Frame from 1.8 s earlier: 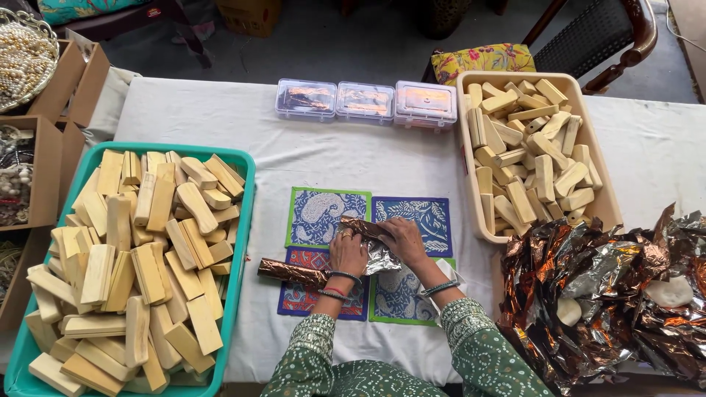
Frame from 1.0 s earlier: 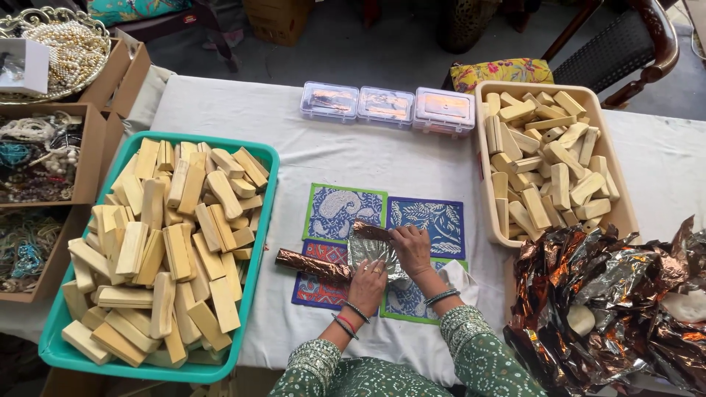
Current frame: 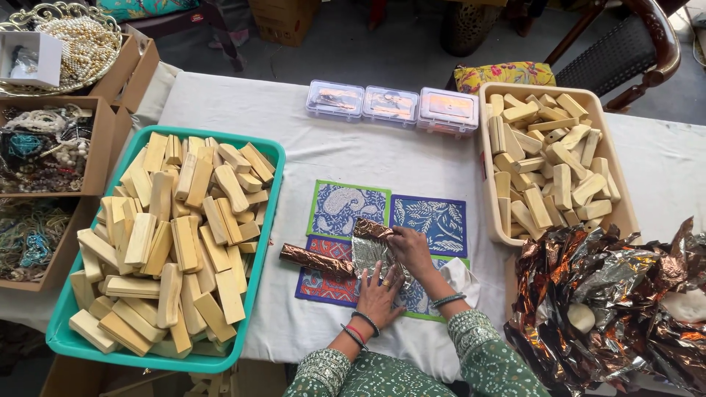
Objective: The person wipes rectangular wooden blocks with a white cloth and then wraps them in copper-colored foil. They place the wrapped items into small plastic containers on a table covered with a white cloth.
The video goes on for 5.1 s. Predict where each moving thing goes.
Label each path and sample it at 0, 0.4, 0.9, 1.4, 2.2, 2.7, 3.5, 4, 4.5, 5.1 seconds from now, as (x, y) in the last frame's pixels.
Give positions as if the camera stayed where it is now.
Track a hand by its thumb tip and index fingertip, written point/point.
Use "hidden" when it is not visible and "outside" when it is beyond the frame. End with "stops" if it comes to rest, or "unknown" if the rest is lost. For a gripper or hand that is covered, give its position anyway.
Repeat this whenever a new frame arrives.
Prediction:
block wrapped in copper foil: (376, 232) (378, 237) (379, 234) (378, 239) (379, 244) (376, 254) (379, 243) (386, 237) (385, 237) (378, 246)
right hand: (391, 245)/(388, 237) (390, 250)/(390, 235) (393, 245)/(390, 230) (399, 256)/(390, 235) (399, 260)/(394, 240) (393, 266)/(392, 254) (394, 260)/(394, 244) (397, 257)/(399, 237) (393, 255)/(398, 237) (387, 261)/(392, 249)

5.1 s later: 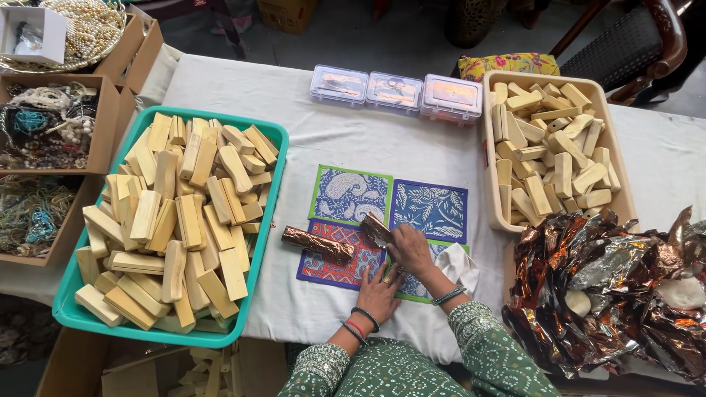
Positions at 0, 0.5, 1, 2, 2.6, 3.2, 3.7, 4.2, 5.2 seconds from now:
block wrapped in copper foil: (379, 232) (376, 236) (374, 253) (372, 259) (358, 269) (336, 270) (332, 279) (326, 281) (322, 270)
left hand: (399, 301)/(403, 272) (399, 302)/(402, 277) (388, 266)/(390, 265) (360, 246)/(360, 251) (359, 254)/(359, 258) (331, 255)/(327, 252) (328, 262)/(326, 261) (309, 264)/(312, 267) (315, 275)/(314, 260)
right hand: (388, 246)/(394, 234) (387, 250)/(384, 240) (390, 272)/(393, 255) (431, 284)/(439, 266) (379, 291)/(378, 272) (352, 288)/(351, 268) (350, 296)/(348, 277) (340, 292)/(337, 276) (340, 284)/(337, 267)

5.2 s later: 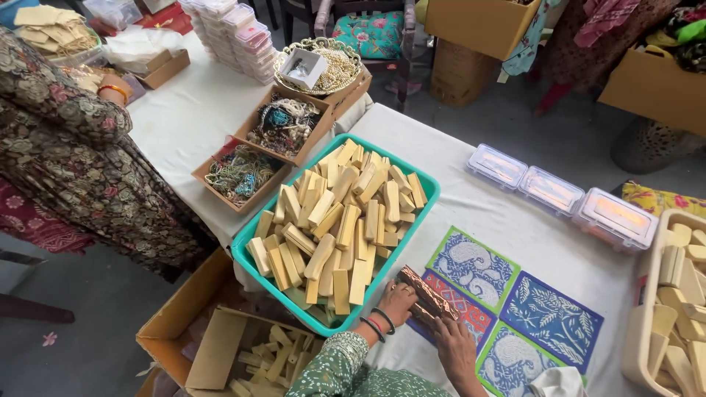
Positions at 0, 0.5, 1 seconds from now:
left hand: (410, 314)/(415, 300) (411, 315)/(410, 296) (420, 327)/(422, 306)

